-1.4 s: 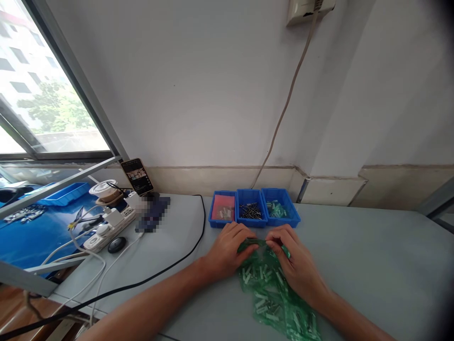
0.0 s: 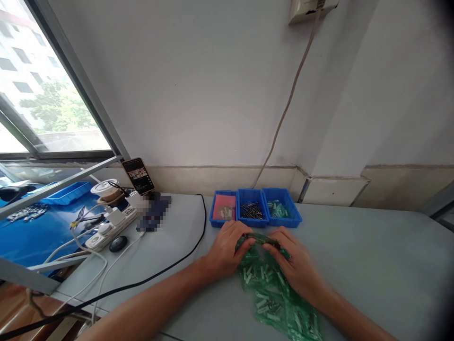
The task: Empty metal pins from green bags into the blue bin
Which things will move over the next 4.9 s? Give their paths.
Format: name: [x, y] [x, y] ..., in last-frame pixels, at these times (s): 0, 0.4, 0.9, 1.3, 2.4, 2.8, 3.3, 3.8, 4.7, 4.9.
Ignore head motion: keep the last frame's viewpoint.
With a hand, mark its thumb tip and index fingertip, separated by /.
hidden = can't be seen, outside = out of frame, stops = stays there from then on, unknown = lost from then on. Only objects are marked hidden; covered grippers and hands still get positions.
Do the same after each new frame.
right hand: [267, 243]/[268, 251] [268, 244]/[272, 255] [267, 244]/[263, 243] [270, 241]/[265, 243] [266, 243]/[273, 255] [266, 243]/[273, 256] [265, 245]/[271, 255] stops

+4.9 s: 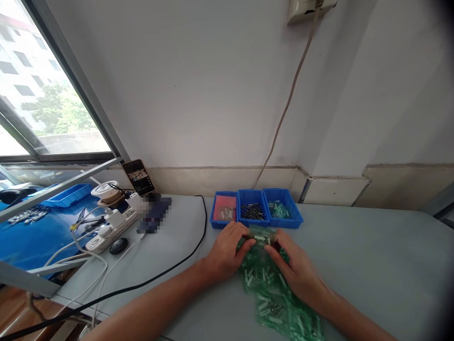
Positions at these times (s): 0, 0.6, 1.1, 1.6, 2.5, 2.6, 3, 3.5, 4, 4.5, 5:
left hand: [253, 243]/[250, 242] [255, 244]/[253, 243] [254, 244]/[250, 244] [252, 242]/[249, 246] [254, 246]/[255, 249] [252, 245]/[255, 249] [255, 246]/[256, 244] [254, 246]/[257, 245] [253, 242]/[254, 245] [252, 241]/[254, 228] [245, 239]/[259, 232]
right hand: [268, 246]/[272, 253] [267, 245]/[275, 256] [267, 246]/[273, 255] [268, 244]/[272, 255] [270, 244]/[265, 244] [270, 245]/[266, 244] [271, 242]/[267, 244] [270, 245]/[266, 248] [268, 246]/[265, 252] [270, 243]/[272, 254] [272, 238]/[280, 246]

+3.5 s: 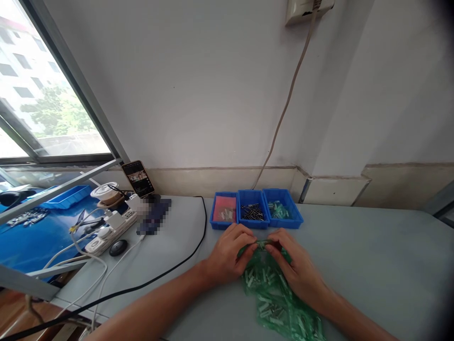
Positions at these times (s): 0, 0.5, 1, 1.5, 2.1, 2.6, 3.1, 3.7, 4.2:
left hand: [254, 247]/[257, 246] [253, 243]/[254, 245] [252, 241]/[254, 228] [245, 239]/[259, 233] [254, 242]/[250, 244] [255, 244]/[253, 244] [257, 246]/[258, 244] [261, 251]/[259, 247] [257, 248]/[257, 239]
right hand: [270, 245]/[266, 249] [268, 247]/[265, 253] [270, 243]/[272, 255] [272, 239]/[280, 246] [267, 244]/[263, 243] [272, 240]/[268, 243] [270, 246]/[268, 251] [269, 246]/[266, 250] [273, 238]/[272, 241]

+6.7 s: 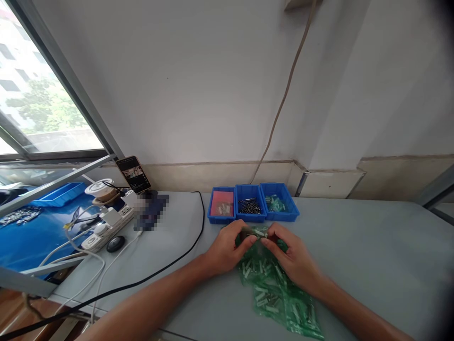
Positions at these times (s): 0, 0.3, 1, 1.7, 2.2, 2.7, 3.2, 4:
small green plastic bag of metal pins: [256, 233] [256, 231] [260, 237] [259, 238] [259, 234] [276, 201] stops
left hand: [254, 236]/[248, 240] [256, 240]/[255, 245] [254, 238]/[243, 259] [252, 236]/[257, 234] [247, 230]/[250, 216] [248, 232]/[253, 224] [250, 235]/[256, 229] [250, 235]/[255, 231]
right hand: [265, 237]/[272, 246] [264, 236]/[269, 246] [267, 238]/[261, 236] [269, 229]/[265, 226] [271, 230]/[269, 232] [287, 220]/[283, 204] unknown

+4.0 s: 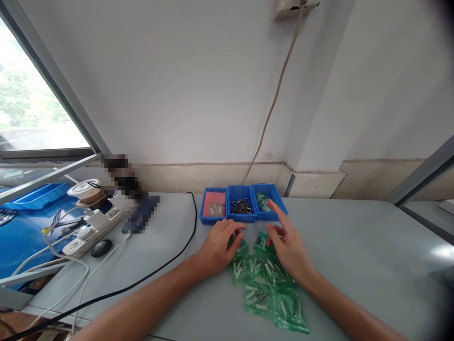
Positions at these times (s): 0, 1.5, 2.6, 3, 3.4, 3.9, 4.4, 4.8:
small green plastic bag of metal pins: [265, 244] [264, 242] [252, 237] [244, 239] [246, 232] stops
right hand: [267, 222]/[269, 201] [264, 230]/[268, 237] [256, 237]/[252, 237] [262, 237]/[250, 236] [260, 234]/[257, 227] [263, 239]/[254, 240] [258, 244]/[251, 242] [258, 245]/[248, 240]

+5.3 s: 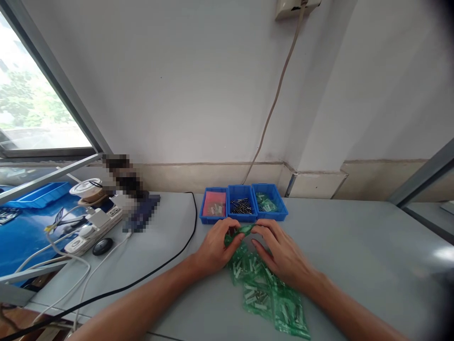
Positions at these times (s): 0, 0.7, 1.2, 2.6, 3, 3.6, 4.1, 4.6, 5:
small green plastic bag of metal pins: [243, 229] [244, 230] [249, 228] [246, 227] [244, 228] [249, 228] [249, 225] [252, 223] [249, 230]
left hand: [241, 236]/[240, 229] [233, 236]/[247, 222] [242, 234]/[241, 238] [244, 235]/[241, 216] [244, 236]/[243, 220] [241, 234]/[241, 217] [239, 232]/[246, 224] [239, 233]/[247, 223] [237, 230]/[243, 228]
right hand: [258, 241]/[250, 234] [258, 235]/[251, 232] [261, 228]/[261, 231] [258, 234]/[254, 236] [254, 235]/[254, 238] [256, 232]/[257, 239] [259, 227]/[259, 225] [255, 231]/[257, 232] [255, 235]/[258, 243]

